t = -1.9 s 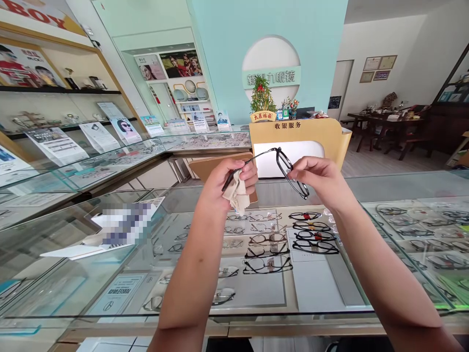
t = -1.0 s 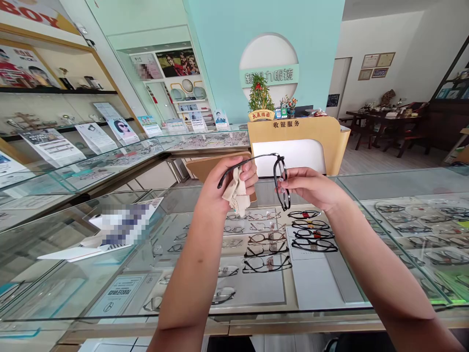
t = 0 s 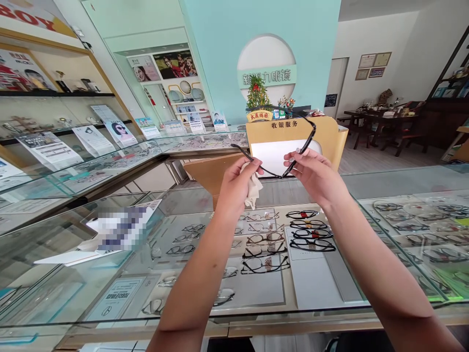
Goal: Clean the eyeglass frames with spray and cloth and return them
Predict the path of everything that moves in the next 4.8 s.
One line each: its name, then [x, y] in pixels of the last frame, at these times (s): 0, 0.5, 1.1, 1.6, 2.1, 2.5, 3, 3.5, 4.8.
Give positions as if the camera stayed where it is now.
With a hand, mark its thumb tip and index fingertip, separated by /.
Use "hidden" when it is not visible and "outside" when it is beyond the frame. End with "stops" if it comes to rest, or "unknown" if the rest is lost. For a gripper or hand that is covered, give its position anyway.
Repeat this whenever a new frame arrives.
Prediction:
black rectangular eyeglasses: [297, 156] [320, 140] [320, 145] [315, 151] [289, 192] [278, 212] [277, 215] [286, 205] [295, 198]
beige cleaning cloth: [253, 192] [239, 186] hidden hidden [252, 225] [252, 232] hidden hidden [207, 210]
small white spray bottle: hidden [235, 208] [235, 204] [229, 197] [246, 199] [252, 213] [263, 216] [259, 211] [232, 213]
left hand: [261, 159]/[260, 166] [241, 165]/[245, 168] [240, 203]/[230, 201] [234, 197]/[232, 199] [257, 212]/[255, 201] [241, 193]/[259, 221] [266, 207]/[262, 225] [260, 204]/[258, 220] [210, 190]/[210, 198]
right hand: [291, 155]/[298, 162] [317, 140]/[313, 152] [318, 144]/[320, 148] [320, 142]/[320, 152] [290, 193]/[294, 195] [278, 212]/[284, 214] [278, 215]/[282, 218] [289, 204]/[293, 207] [298, 197]/[303, 202]

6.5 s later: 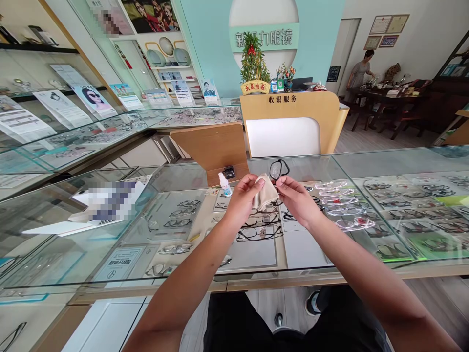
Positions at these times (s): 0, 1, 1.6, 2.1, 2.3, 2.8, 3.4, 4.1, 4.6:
black rectangular eyeglasses: [277, 180] [278, 179] [278, 179] [277, 182] [280, 179] [278, 180] [277, 183] [271, 191] [268, 195]
beige cleaning cloth: [265, 192] [272, 202] [275, 202] [270, 200] [271, 203] [269, 203] [258, 195] [255, 194] [253, 196]
left hand: [266, 180]/[259, 185] [277, 197]/[278, 194] [284, 198]/[281, 195] [271, 185]/[275, 192] [279, 193]/[279, 190] [277, 194]/[279, 189] [260, 178]/[263, 182] [257, 175]/[259, 183] [258, 176]/[259, 184]
right hand: [277, 183]/[279, 186] [280, 180]/[281, 185] [281, 178]/[279, 183] [279, 182]/[279, 189] [280, 180]/[280, 187] [279, 180]/[277, 186] [279, 181]/[277, 188] [269, 191]/[272, 196] [266, 196]/[271, 201]

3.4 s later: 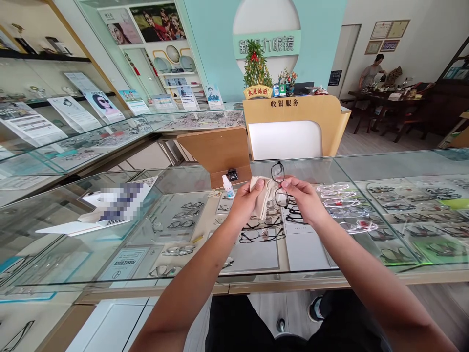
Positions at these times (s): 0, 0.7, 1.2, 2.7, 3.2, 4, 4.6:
black rectangular eyeglasses: [280, 185] [274, 193] [271, 197] [274, 196] [267, 198] [279, 193] [259, 100]
beige cleaning cloth: [262, 197] [259, 196] [256, 198] [264, 202] [258, 199] [257, 198] [216, 134]
left hand: [263, 179]/[266, 184] [260, 177]/[262, 185] [262, 178]/[262, 186] [266, 186]/[269, 186] [257, 176]/[263, 186] [275, 196]/[266, 176] [253, 114]/[205, 83]
right hand: [282, 183]/[280, 189] [272, 192]/[275, 197] [269, 198]/[274, 203] [274, 196]/[271, 200] [268, 200]/[267, 204] [280, 190]/[283, 201] [295, 136]/[323, 89]

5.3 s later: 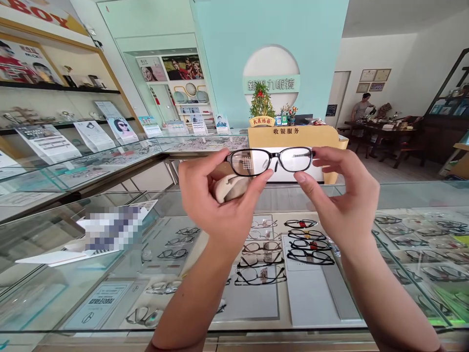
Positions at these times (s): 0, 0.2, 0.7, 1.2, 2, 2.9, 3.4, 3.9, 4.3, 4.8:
black rectangular eyeglasses: [272, 159] [271, 161] [280, 155] [281, 157] [282, 155] [277, 157] [282, 160] [281, 161] [279, 160] [292, 162]
beige cleaning cloth: [231, 188] [233, 189] [236, 181] [239, 184] [242, 175] [243, 178] [247, 182] [249, 180] [246, 183] [263, 207]
left hand: [270, 169]/[232, 151] [271, 172]/[233, 150] [265, 167]/[238, 146] [270, 168]/[245, 152] [267, 165]/[247, 149] [267, 166]/[243, 147] [274, 170]/[245, 150] [274, 167]/[248, 147] [271, 169]/[240, 147] [273, 156]/[273, 169]
right hand: [295, 176]/[310, 154] [294, 175]/[307, 155] [301, 170]/[317, 149] [301, 169]/[311, 152] [300, 168]/[315, 150] [307, 167]/[311, 152] [320, 156]/[315, 156] [321, 156]/[315, 159] [315, 158]/[310, 163] [290, 178]/[289, 169]

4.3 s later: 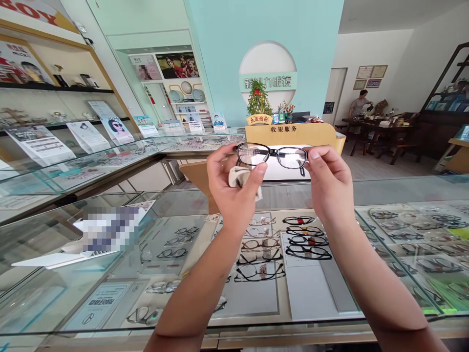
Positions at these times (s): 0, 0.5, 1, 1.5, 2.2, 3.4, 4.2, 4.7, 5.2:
black rectangular eyeglasses: [272, 155] [286, 157] [281, 163] [309, 230] [314, 269] stops
beige cleaning cloth: [243, 180] [260, 203] [267, 216] [241, 221] [245, 230] [240, 229] [248, 190] [247, 179] [249, 180]
black round eyeglasses: hidden hidden hidden [309, 253] [309, 253] [310, 222] [276, 175] [269, 173] [272, 176]
left hand: [266, 166]/[236, 144] [268, 153]/[269, 166] [278, 163]/[281, 179] [253, 186]/[256, 195] [252, 205]/[253, 210] [254, 204]/[252, 209] [265, 169]/[265, 180] [266, 177]/[264, 174] [271, 178]/[267, 178]
right hand: [310, 154]/[305, 160] [286, 175]/[285, 165] [284, 181]/[283, 176] [313, 234]/[316, 233] [313, 272]/[318, 269] [313, 225]/[312, 225] [288, 182]/[272, 180] [278, 183]/[265, 181] [276, 181]/[276, 179]

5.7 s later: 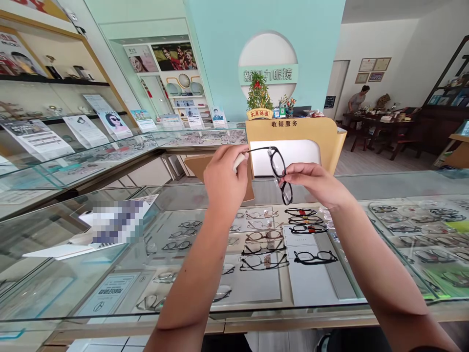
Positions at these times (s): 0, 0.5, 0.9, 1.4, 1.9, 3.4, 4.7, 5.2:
beige cleaning cloth: [239, 161] [267, 181] [271, 181] [254, 178] hidden [249, 191] [256, 199] hidden
small white spray bottle: hidden hidden hidden hidden [230, 207] [242, 167] [252, 172] [261, 170]
black round eyeglasses: [281, 176] [296, 162] [306, 150] [324, 139] [319, 144] [303, 152] [296, 163] [283, 174]
left hand: [244, 155]/[250, 147] [276, 175]/[283, 173] [284, 177]/[284, 175] [275, 178]/[267, 160] [233, 196]/[230, 196] [226, 134]/[246, 158] [264, 161]/[258, 178] [263, 158]/[260, 184]
right hand: [284, 177]/[284, 179] [301, 162]/[302, 169] [311, 150]/[311, 158] [325, 140]/[322, 150] [323, 142]/[324, 151] [307, 149]/[306, 154] [296, 160]/[297, 164] [278, 175]/[285, 179]

